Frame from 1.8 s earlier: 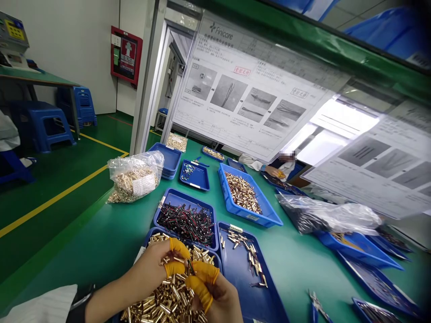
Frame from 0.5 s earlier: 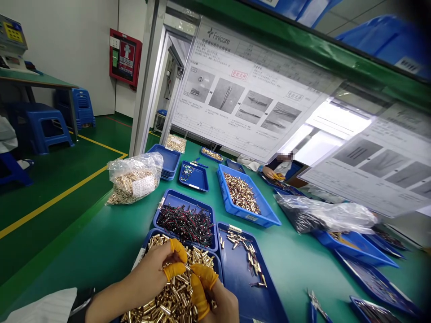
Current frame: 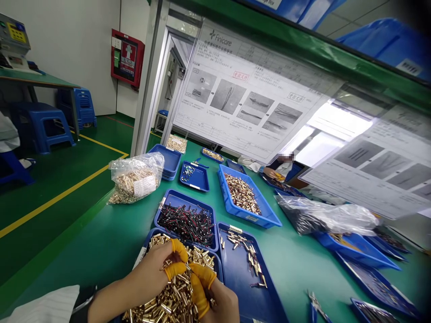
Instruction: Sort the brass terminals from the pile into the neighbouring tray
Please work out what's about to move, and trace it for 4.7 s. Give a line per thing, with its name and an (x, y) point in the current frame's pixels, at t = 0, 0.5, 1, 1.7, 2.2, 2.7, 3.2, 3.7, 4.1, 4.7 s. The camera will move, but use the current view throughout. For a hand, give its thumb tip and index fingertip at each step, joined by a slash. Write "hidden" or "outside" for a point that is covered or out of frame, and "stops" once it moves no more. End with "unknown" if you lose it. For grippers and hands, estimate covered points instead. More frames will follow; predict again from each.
brass terminal sleeve: (188, 266) (191, 277) (190, 290) hidden hidden hidden hidden hidden hidden hidden
brass terminal sleeve: hidden hidden hidden hidden (178, 259) (188, 270) (190, 272) (187, 272) (188, 264) (190, 270)
red and black wired component: hidden hidden hidden (202, 239) (191, 258) (191, 263) (191, 269) (191, 276) (195, 271) (194, 274)
left hand: (183, 264)/(184, 264) (184, 276)/(189, 280) (179, 282)/(187, 289) (167, 281)/(182, 284) (184, 262)/(191, 269) (183, 268)/(191, 272) (186, 272)/(189, 277) (183, 275)/(182, 275) (185, 268)/(190, 259) (184, 265)/(192, 266)
right hand: (192, 276)/(188, 270) (193, 272)/(190, 270) (183, 295)/(188, 296) (207, 239)/(205, 236) (192, 272)/(195, 269) (185, 275)/(186, 278) (189, 273)/(187, 283) (192, 272)/(187, 283) (186, 282)/(195, 276) (193, 277)/(189, 275)

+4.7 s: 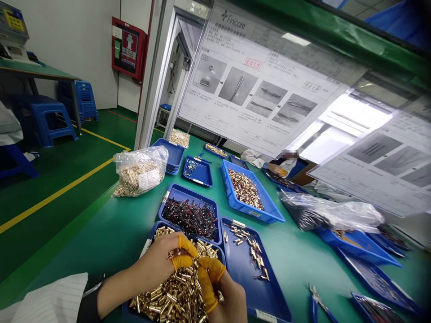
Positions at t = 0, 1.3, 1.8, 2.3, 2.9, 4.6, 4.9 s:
brass terminal sleeve: (195, 262) (194, 262) (188, 284) (244, 252) hidden hidden hidden
red and black wired component: (199, 266) (198, 263) (219, 256) (235, 250) hidden hidden hidden
red and black wired component: hidden hidden hidden hidden (202, 206) (189, 257) (192, 259)
left hand: (189, 257)/(198, 258) (182, 260)/(189, 261) (183, 282)/(178, 287) (184, 268)/(197, 260) (175, 270)/(185, 274) (185, 262)/(187, 268) (185, 270)/(191, 275)

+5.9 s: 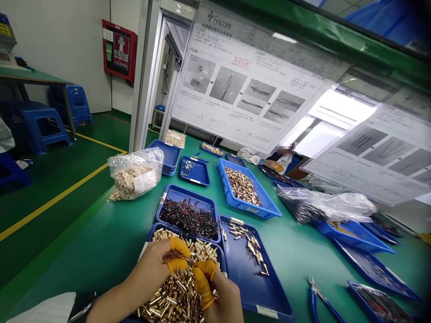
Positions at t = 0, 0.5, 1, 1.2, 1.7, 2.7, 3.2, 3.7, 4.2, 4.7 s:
brass terminal sleeve: (188, 261) (191, 268) (192, 259) (192, 259) (192, 261) (190, 271) (185, 287) hidden hidden hidden
left hand: (186, 260)/(189, 258) (186, 263)/(193, 272) (182, 256)/(192, 256) (184, 257)/(190, 254) (184, 258)/(186, 266) (182, 268)/(190, 271) (184, 276)/(171, 286) (183, 273)/(192, 261) (179, 276)/(182, 276) (175, 271)/(186, 272)
right hand: (195, 271)/(189, 270) (192, 269)/(190, 270) (195, 271)/(195, 263) (200, 270)/(197, 264) (201, 272)/(193, 270) (197, 275)/(190, 271) (186, 291)/(185, 290) unknown

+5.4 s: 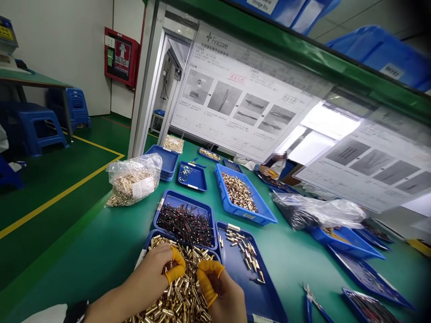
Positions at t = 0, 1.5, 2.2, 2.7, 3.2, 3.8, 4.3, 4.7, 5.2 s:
brass terminal sleeve: (181, 262) (184, 270) (182, 270) (187, 282) (191, 277) (185, 293) (191, 284) hidden hidden
red and black wired component: (197, 264) (190, 278) (187, 277) hidden hidden hidden hidden hidden hidden
left hand: (179, 266)/(182, 272) (183, 273)/(185, 264) (180, 267)/(181, 266) (182, 286)/(184, 287) (175, 274)/(180, 274) (180, 288)/(177, 288) (185, 284)/(185, 284) (172, 277)/(175, 280) (174, 262)/(183, 264)
right hand: (198, 272)/(197, 269) (187, 282)/(189, 290) (189, 283)/(182, 281) (189, 281)/(189, 277) (201, 278)/(188, 272) (188, 290)/(181, 282) (199, 279)/(200, 280) (198, 266)/(195, 267) (192, 275)/(185, 277)

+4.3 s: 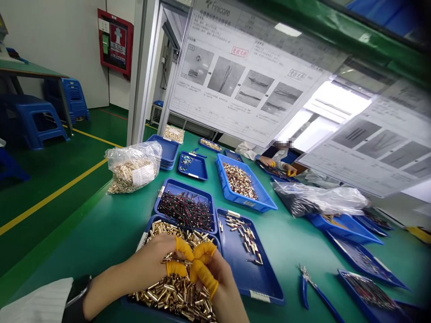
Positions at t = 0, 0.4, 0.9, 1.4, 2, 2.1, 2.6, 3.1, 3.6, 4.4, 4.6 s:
brass terminal sleeve: hidden hidden hidden hidden hidden hidden (183, 249) (187, 252) (186, 255) stops
red and black wired component: hidden hidden hidden (186, 255) (196, 256) (192, 255) (193, 260) (192, 257) (190, 258) hidden hidden
left hand: (186, 262)/(186, 263) (173, 257)/(176, 259) (174, 244)/(183, 245) (185, 256)/(186, 255) (169, 258)/(177, 263) (167, 260)/(178, 267) (177, 243)/(179, 252) (184, 253)/(187, 250) (182, 254)/(186, 252) (180, 255)/(187, 257) (180, 253)/(185, 254)
right hand: (198, 257)/(200, 258) (198, 248)/(195, 248) (192, 255)/(185, 257) (180, 259)/(183, 257) (192, 257)/(195, 250) (189, 258)/(191, 255) (197, 261)/(196, 278) (195, 264)/(189, 260) (192, 264)/(183, 262) (194, 259)/(190, 252) (187, 262)/(191, 270)

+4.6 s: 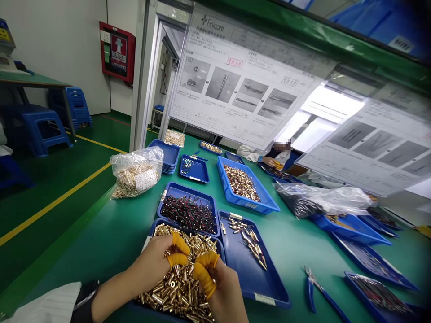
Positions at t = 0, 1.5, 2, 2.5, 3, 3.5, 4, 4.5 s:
brass terminal sleeve: (191, 260) (229, 237) hidden hidden hidden hidden hidden hidden
red and black wired component: hidden hidden (204, 235) (205, 231) (195, 248) (189, 256) (195, 250) (195, 251)
right hand: (191, 265)/(194, 273) (223, 236)/(226, 230) (212, 247)/(204, 245) (210, 249)/(203, 229) (196, 255)/(196, 250) (190, 261)/(188, 269) (196, 255)/(194, 257) (198, 260)/(192, 261)

